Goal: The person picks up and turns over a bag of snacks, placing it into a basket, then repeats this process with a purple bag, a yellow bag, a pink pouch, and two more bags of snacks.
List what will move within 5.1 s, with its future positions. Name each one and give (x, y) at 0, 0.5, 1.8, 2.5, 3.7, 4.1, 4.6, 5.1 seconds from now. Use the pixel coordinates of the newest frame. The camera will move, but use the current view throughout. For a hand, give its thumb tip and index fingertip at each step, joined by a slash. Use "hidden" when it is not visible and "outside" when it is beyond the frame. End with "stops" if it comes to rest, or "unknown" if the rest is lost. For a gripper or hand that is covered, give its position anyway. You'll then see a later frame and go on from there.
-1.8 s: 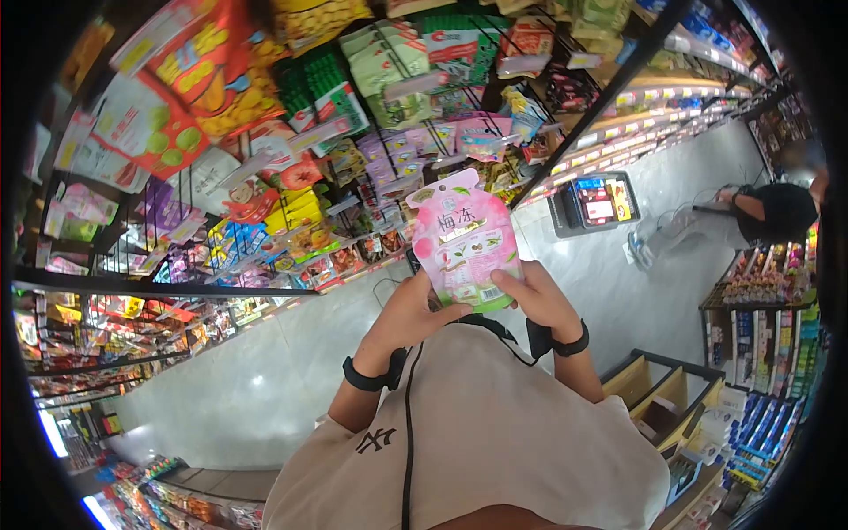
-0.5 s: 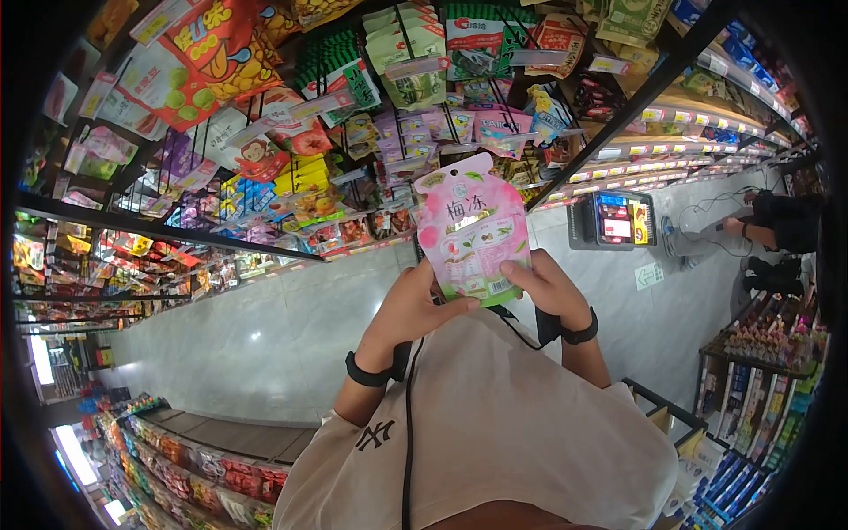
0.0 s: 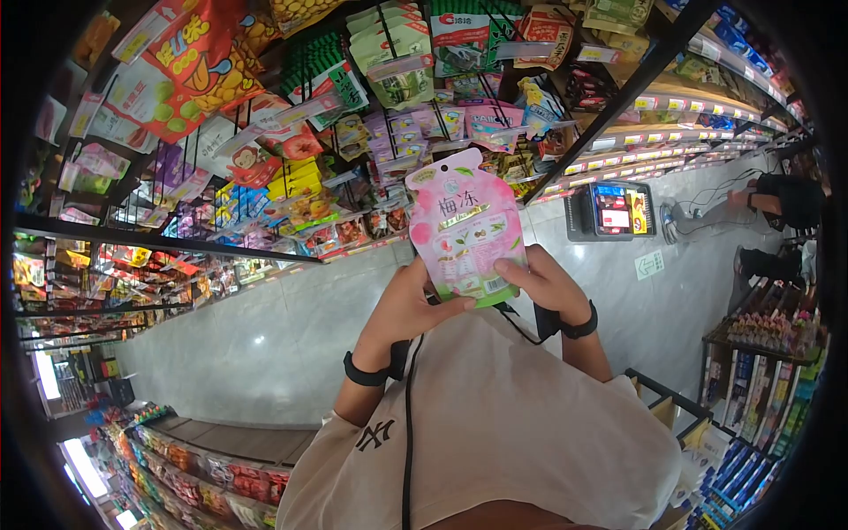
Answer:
pink and green plum jelly pouch: (466, 231) (466, 226) (510, 245) (507, 235) hidden hidden hidden hidden
left hand: (470, 305)/(462, 254) (469, 298)/(463, 247) (432, 297)/(436, 295) (405, 289)/(416, 282) (285, 397)/(287, 390) (227, 368)/(234, 362) (183, 347)/(190, 343) (156, 336)/(162, 332)
right hand: (499, 265)/(492, 269) (499, 262)/(492, 257) (510, 257)/(511, 261) (496, 295)/(495, 298) (333, 368)/(336, 361) (253, 333)/(259, 331) (125, 303)/(123, 302) (86, 250)/(82, 234)

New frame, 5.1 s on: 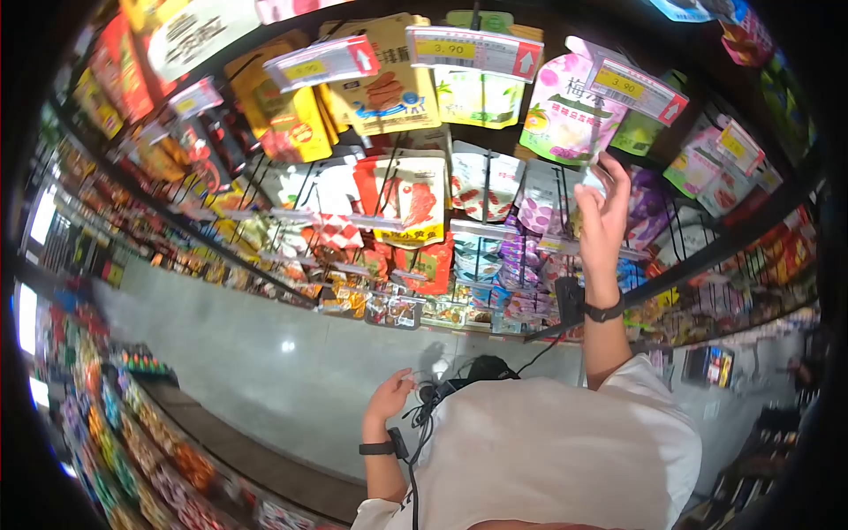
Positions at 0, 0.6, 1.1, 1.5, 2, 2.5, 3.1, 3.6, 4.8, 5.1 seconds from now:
pink and green plum jelly pouch: (574, 109) (594, 146) (581, 272) (498, 395) outside (498, 529) (488, 472) (508, 445) outside outside
left hand: (412, 379)/(410, 371) (413, 319)/(416, 313) (388, 334)/(395, 329) (405, 389)/(426, 376) outside/(495, 522) outside/(498, 519) (454, 484)/(463, 466) (470, 456)/(472, 448) outside outside/(655, 529)
right hand: (578, 187)/(602, 160) (629, 186)/(621, 177) (617, 325)/(606, 310) (552, 436)/(545, 428) outside outside (463, 493)/(473, 472) (505, 471)/(496, 463) outside outside

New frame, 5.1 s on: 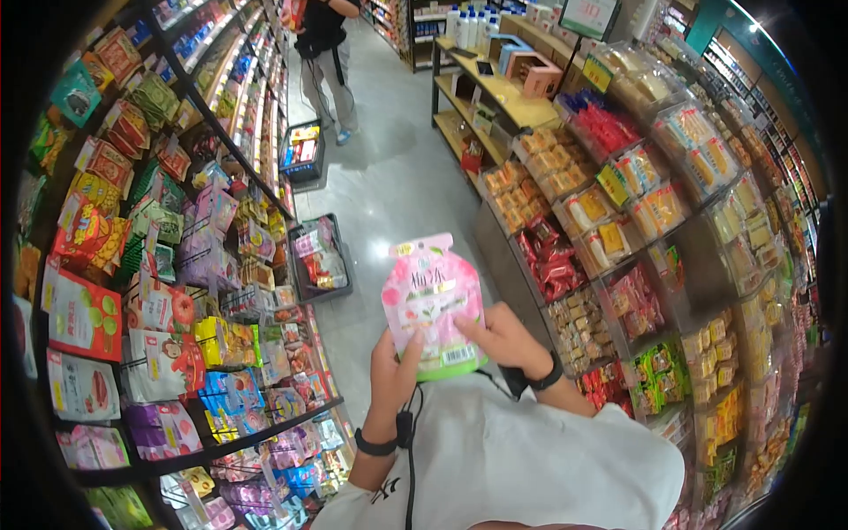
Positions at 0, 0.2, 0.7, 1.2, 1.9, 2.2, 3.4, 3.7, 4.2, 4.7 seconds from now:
pink and green plum jelly pouch: (433, 307) (398, 272) (355, 219) (364, 148) (320, 120) (295, 131) (320, 232) (313, 237) stops
left hand: (418, 336)/(418, 322) (373, 290)/(375, 276) (333, 215)/(327, 204) (356, 126)/(348, 123) (300, 108)/(290, 111) (283, 121)/(272, 127) (355, 148)/(356, 150) (353, 142)/(355, 145) (364, 128)/(363, 133) (422, 151)/(429, 172)
right hand: (456, 323)/(460, 332) (407, 270)/(415, 286) (347, 183)/(360, 201) (366, 102)/(378, 115) (307, 73)/(306, 82) (269, 85)/(275, 92) (312, 220)/(318, 221) (326, 202)/(331, 200) (330, 169)/(336, 171) (376, 140)/(367, 157)

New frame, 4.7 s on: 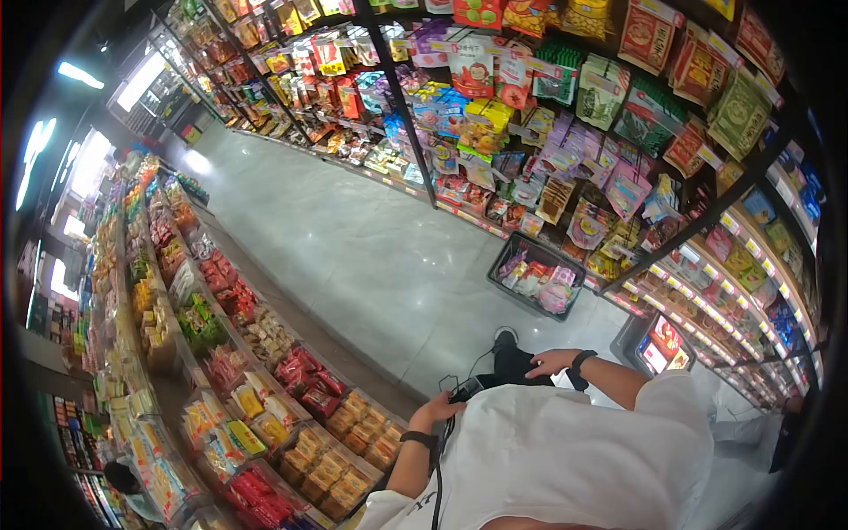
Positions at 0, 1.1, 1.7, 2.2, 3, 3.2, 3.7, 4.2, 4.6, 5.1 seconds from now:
cream, red and yellow spicy fish snack bag: (330, 53) (330, 53) (330, 53) (330, 53) (330, 53) (330, 53) (330, 53) (334, 54) (323, 49) (296, 58)
left hand: (465, 404)/(452, 393) (401, 339)/(392, 328) (329, 287)/(319, 295) (299, 144)/(305, 147) (290, 105)/(297, 106) (271, 107)/(278, 107) (260, 113)/(268, 114) (272, 89)/(278, 91) (273, 83)/(282, 85) (256, 91)/(263, 92)
right hand: (526, 379)/(533, 364) (448, 277)/(447, 274) (360, 242)/(361, 244) (340, 190)/(344, 194) (313, 111)/(314, 114) (290, 108)/(291, 110) (297, 89)/(300, 86) (335, 61)/(349, 57) (329, 58)/(331, 58) (304, 61)/(306, 63)

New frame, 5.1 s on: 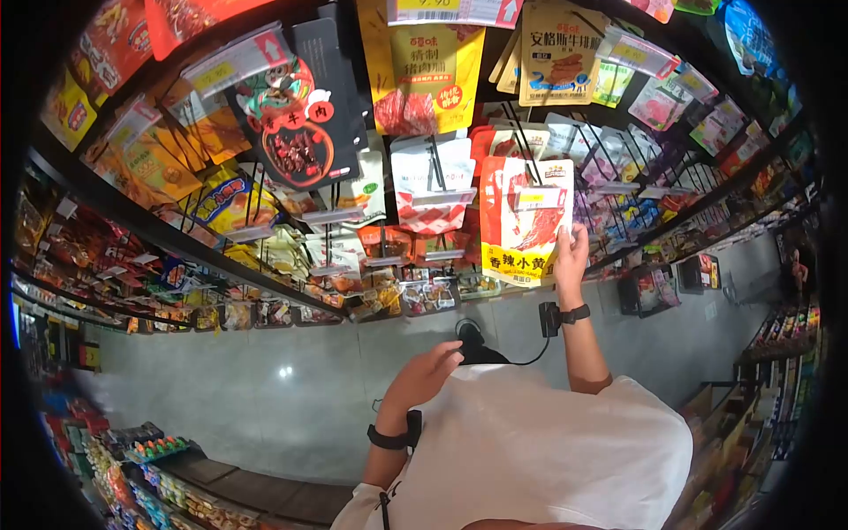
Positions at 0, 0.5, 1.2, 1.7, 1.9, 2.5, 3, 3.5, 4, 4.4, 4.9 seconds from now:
cream, red and yellow spicy fish snack bag: (526, 221) (530, 276) (646, 347) (697, 371) (708, 369) (740, 343) (761, 361) (771, 339) (773, 301) (770, 289) (764, 288)
left hand: (456, 359)/(458, 344) (455, 367)/(458, 352) (640, 380)/(635, 372) (696, 395)/(692, 390) (713, 390)/(710, 385) (741, 341)/(742, 323) (765, 358)/(766, 344) (774, 332)/(774, 323) (776, 299)/(775, 291) stops
right hand: (563, 229)/(562, 230) (573, 286)/(574, 285) (673, 362)/(674, 359) (692, 406)/(711, 387) (708, 387)/(715, 376) (751, 352)/(750, 347) (767, 370)/(765, 368) (778, 346)/(776, 343) (780, 307)/(778, 305) (779, 295)/(777, 293) (776, 295)/(773, 293)

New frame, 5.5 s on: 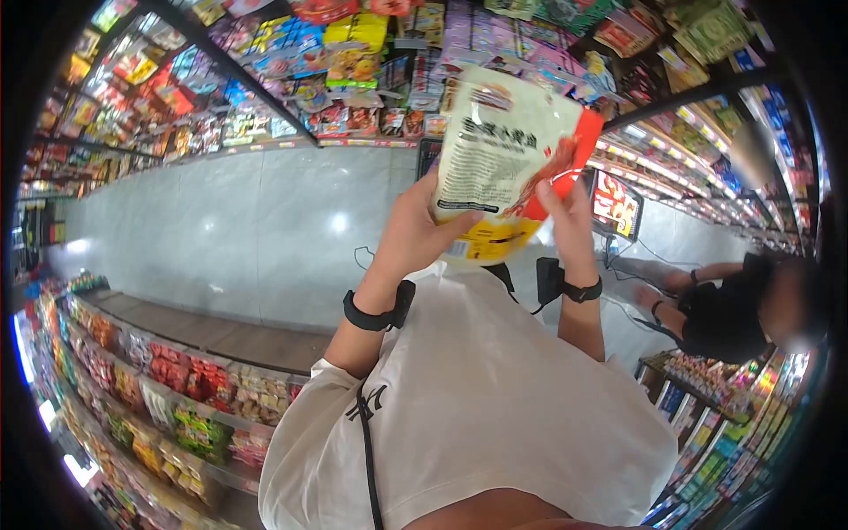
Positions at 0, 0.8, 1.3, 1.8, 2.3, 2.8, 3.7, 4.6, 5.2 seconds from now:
cream, red and yellow spicy fish snack bag: (510, 162) (464, 152) (493, 167) (454, 181) (452, 174) (452, 174) hidden hidden hidden
left hand: (477, 217)/(470, 185) (423, 157)/(427, 132) (442, 180)/(443, 173) (458, 214)/(458, 211) (458, 203)/(456, 198) (387, 206)/(389, 199) (170, 274)/(177, 264) (88, 253)/(93, 247) (73, 200)/(77, 195)
right hand: (541, 185)/(545, 161) (511, 109)/(495, 118) (481, 155)/(483, 155) (460, 172)/(461, 171) (450, 192)/(451, 196) (397, 181)/(395, 189) (198, 161)/(199, 168) (108, 176)/(108, 177) (109, 99)/(124, 86)

